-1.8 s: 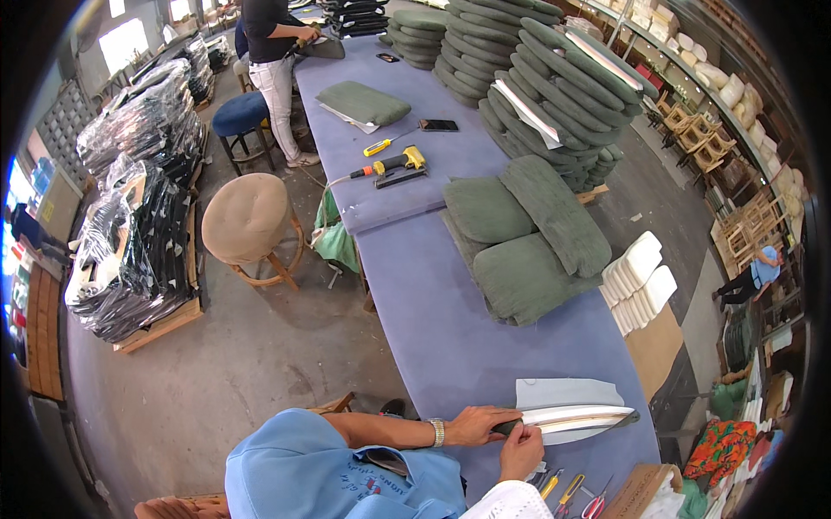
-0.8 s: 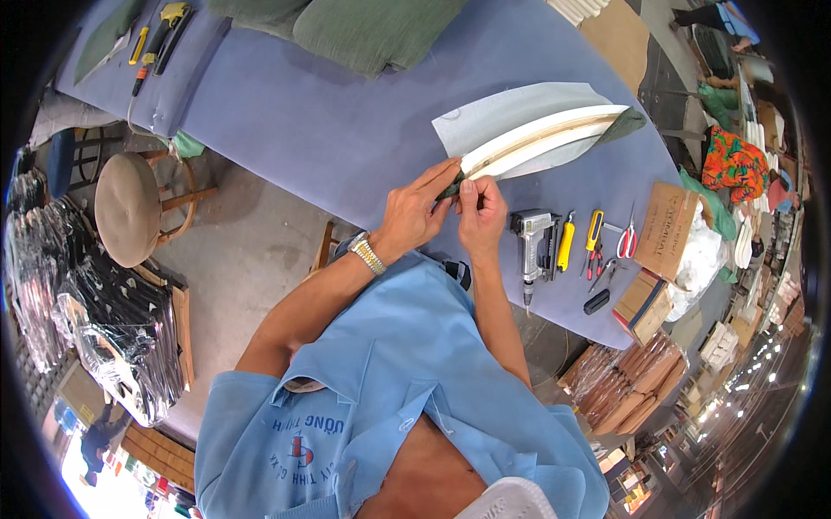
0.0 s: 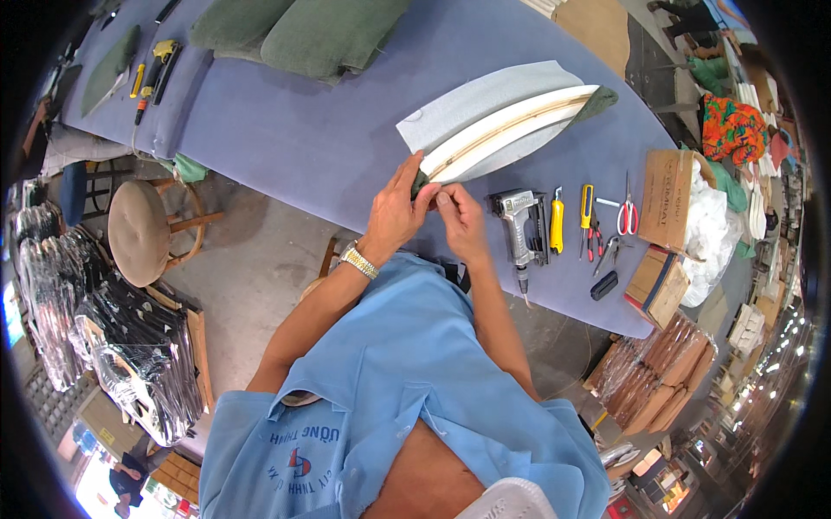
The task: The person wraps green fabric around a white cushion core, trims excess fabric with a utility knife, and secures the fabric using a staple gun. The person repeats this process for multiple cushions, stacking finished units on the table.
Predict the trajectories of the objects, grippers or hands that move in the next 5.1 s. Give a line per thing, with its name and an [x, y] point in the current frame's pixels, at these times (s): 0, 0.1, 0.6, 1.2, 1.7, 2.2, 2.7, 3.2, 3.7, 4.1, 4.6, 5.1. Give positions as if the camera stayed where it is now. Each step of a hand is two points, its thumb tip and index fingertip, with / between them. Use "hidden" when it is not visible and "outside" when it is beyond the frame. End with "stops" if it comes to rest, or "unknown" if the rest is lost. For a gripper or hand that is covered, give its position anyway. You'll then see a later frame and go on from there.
white cushion core with green fabric cover: [506, 128] [506, 131] [507, 129] [502, 134] [512, 142] [511, 143] [509, 148] [504, 138] [507, 143] [510, 146] [511, 141] [441, 169]
silver pneumatic staple gun: [519, 227] [519, 227] [522, 220] [506, 225] [488, 226] [477, 230] [469, 238] [473, 221] [474, 230] [470, 240] [510, 244] [499, 230]
left hand: [434, 185]/[419, 153] [434, 188]/[419, 155] [427, 188]/[415, 154] [428, 193]/[414, 158] [444, 204]/[433, 163] [429, 211]/[433, 161] [437, 220]/[435, 166] [437, 198]/[429, 152] [436, 204]/[433, 160] [439, 211]/[435, 167] [456, 194]/[444, 150] [367, 174]/[387, 113]
right hand: [437, 196]/[431, 196] [471, 202]/[472, 195] [495, 227]/[522, 206] [485, 238]/[502, 214] [468, 244]/[476, 231] [462, 252]/[471, 225] [457, 252]/[465, 229] [457, 236]/[466, 221] [458, 246]/[466, 228] [458, 254]/[461, 228] [500, 256]/[508, 242] [506, 228]/[518, 207]

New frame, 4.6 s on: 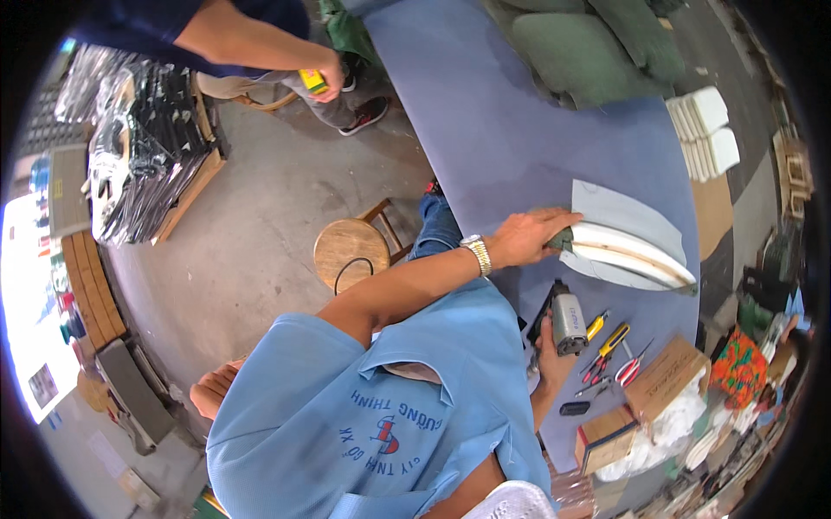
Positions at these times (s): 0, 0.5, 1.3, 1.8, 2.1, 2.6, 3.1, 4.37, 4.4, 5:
white cushion core with green fabric cover: [626, 249] [622, 236] [640, 224] [628, 209] [621, 235] [628, 240] [625, 220] [634, 287] [637, 287] [650, 281]
silver pneumatic staple gun: [561, 320] [543, 303] [556, 322] stops
yellow utility knife: [596, 326] [596, 326] [596, 326] [596, 326] [596, 326] [596, 326] [595, 314] [655, 260] [655, 259] [643, 255]
left hand: [556, 253]/[578, 215] [576, 192]/[626, 170] [666, 137]/[707, 130] [677, 161]/[682, 131] [678, 149]/[683, 140] [674, 173]/[671, 164] [659, 145]/[653, 137] [677, 237]/[676, 230] stops
right hand: [542, 323]/[552, 318] [545, 305]/[565, 297] [656, 207]/[679, 195] [638, 197]/[665, 191] [645, 210]/[664, 206] [628, 289]/[644, 283] [583, 318]/[591, 317] [637, 275]/[655, 274] [637, 275]/[654, 274] [626, 273]/[646, 272]

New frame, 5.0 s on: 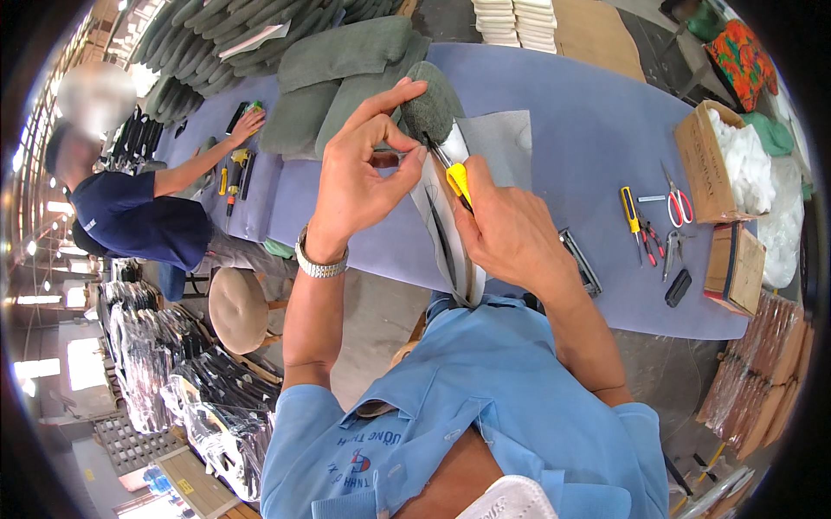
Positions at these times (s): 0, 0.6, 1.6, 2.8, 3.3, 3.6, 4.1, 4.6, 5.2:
white cushion core with green fabric cover: [452, 195] [462, 197] [472, 195] [481, 211] [465, 230] [480, 243] [513, 227] [487, 234] [497, 239]
yellow utility knife: [457, 180] [472, 204] [452, 100] [481, 86] [519, 120] [544, 159] [569, 173] [549, 200] [556, 210]
small green fabric scrap: hidden [417, 172] [366, 191] hidden hidden hidden hidden hidden hidden
left hand: [418, 151]/[405, 156] [407, 170]/[394, 176] [361, 190]/[360, 192] [494, 278]/[465, 239] [408, 241]/[411, 238] [454, 227]/[451, 230] [527, 169]/[526, 163] [516, 157]/[510, 158] [527, 165]/[522, 165]
right hand: [459, 206]/[475, 183] [461, 219]/[473, 200] [452, 101]/[448, 77] [491, 56]/[484, 48] [511, 79]/[515, 97] [528, 137]/[528, 156] [548, 170]/[551, 177] [527, 194]/[527, 199] [532, 200]/[533, 202]

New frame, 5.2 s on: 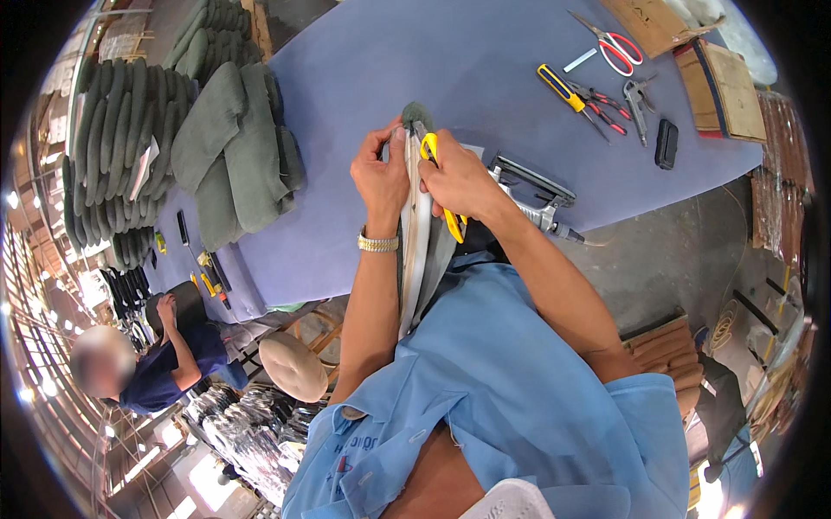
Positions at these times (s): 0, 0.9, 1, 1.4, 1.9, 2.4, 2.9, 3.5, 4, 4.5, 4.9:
white cushion core with green fabric cover: [418, 223] [428, 218] [426, 218] [427, 217] [431, 215] [436, 217] [436, 218] [433, 210] [448, 211] [469, 218] [470, 222]
yellow utility knife: [439, 179] [447, 178] [444, 179] [445, 180] [449, 176] [454, 183] [453, 190] [539, 139] [540, 120] stops
left hand: [401, 130]/[400, 130] [413, 133]/[409, 124] [412, 132]/[407, 122] [414, 131]/[407, 120] [417, 132]/[410, 122] [422, 131]/[416, 123] [420, 132]/[415, 123] [427, 150]/[407, 128] [431, 144]/[421, 125] [458, 128]/[449, 111] [463, 112]/[456, 111]
right hand: [425, 165]/[435, 159] [433, 165]/[441, 161] [431, 164]/[439, 162] [431, 163]/[441, 161] [433, 161]/[443, 160] [436, 166]/[449, 165] [438, 177]/[448, 172] [522, 130]/[532, 123] [442, 127]/[428, 116] [460, 111]/[459, 105] [468, 103]/[462, 97]

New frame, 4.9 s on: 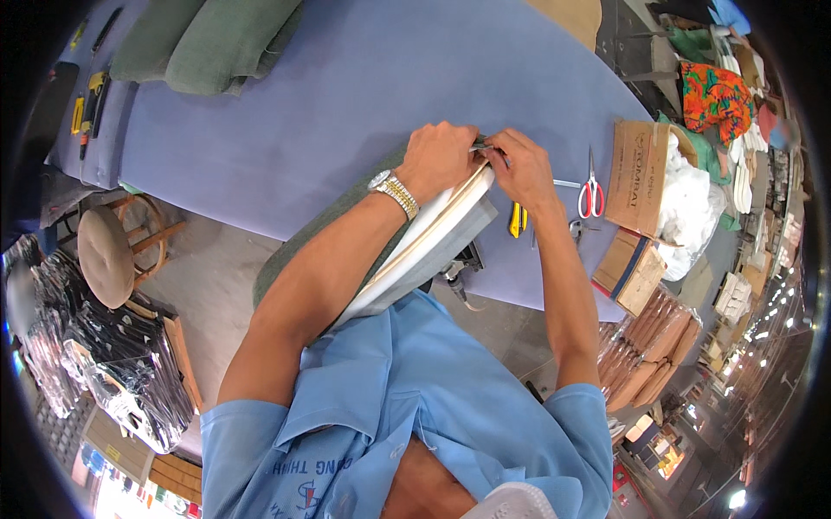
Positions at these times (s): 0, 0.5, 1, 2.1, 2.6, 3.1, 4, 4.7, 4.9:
white cushion core with green fabric cover: [405, 240] [402, 224] [363, 191] [367, 189] [353, 211] [387, 223] [321, 209] [329, 212] [334, 212]
left hand: [478, 154]/[468, 145] [459, 149]/[455, 134] [401, 112]/[396, 99] [428, 160]/[439, 140] [452, 176]/[458, 165] [309, 210]/[315, 193] [210, 210]/[255, 192] [217, 219]/[258, 201] [223, 236]/[246, 211]
right hand: [488, 152]/[489, 144] [473, 137]/[473, 134] [436, 101]/[427, 80] [438, 136]/[439, 110] [455, 148]/[456, 122] [511, 155]/[498, 129] [286, 235]/[257, 210] [246, 209]/[254, 199] [248, 211]/[256, 200]

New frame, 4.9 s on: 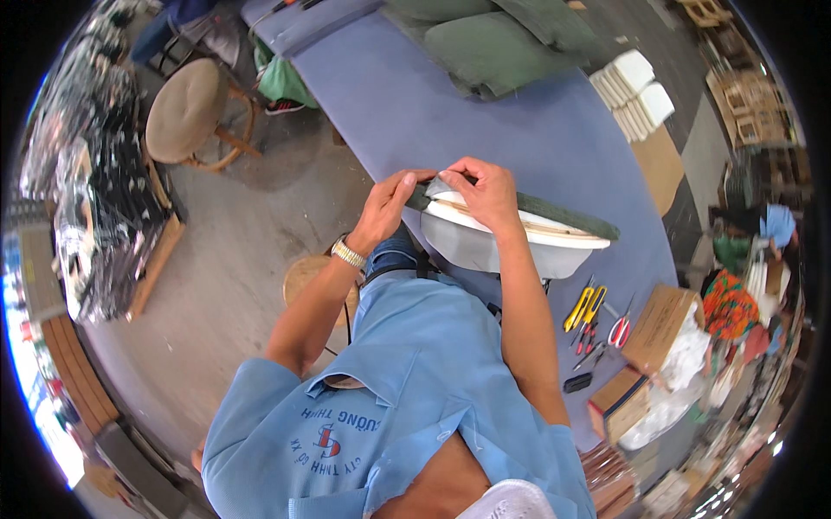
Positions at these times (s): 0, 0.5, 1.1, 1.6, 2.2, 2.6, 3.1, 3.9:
white cushion core with green fabric cover: [509, 224] [510, 215] [528, 185] [500, 185] [485, 173] [494, 192] [491, 219] [489, 223]
yellow utility knife: [579, 305] [579, 305] [579, 305] [586, 306] [592, 307] [551, 319] [470, 357] [511, 335]
left hand: [412, 174]/[429, 175] [411, 188]/[421, 178] [426, 205]/[432, 174] [407, 215]/[408, 178] [425, 205]/[418, 169] [452, 216]/[448, 170] [456, 231]/[482, 212] [443, 236]/[435, 236]
right hand: [443, 176]/[448, 174] [434, 172]/[442, 175] [481, 180]/[483, 178] [576, 301]/[586, 299] [593, 319]/[606, 316] [545, 328]/[559, 320] [458, 366]/[479, 340] [528, 368]/[527, 310]

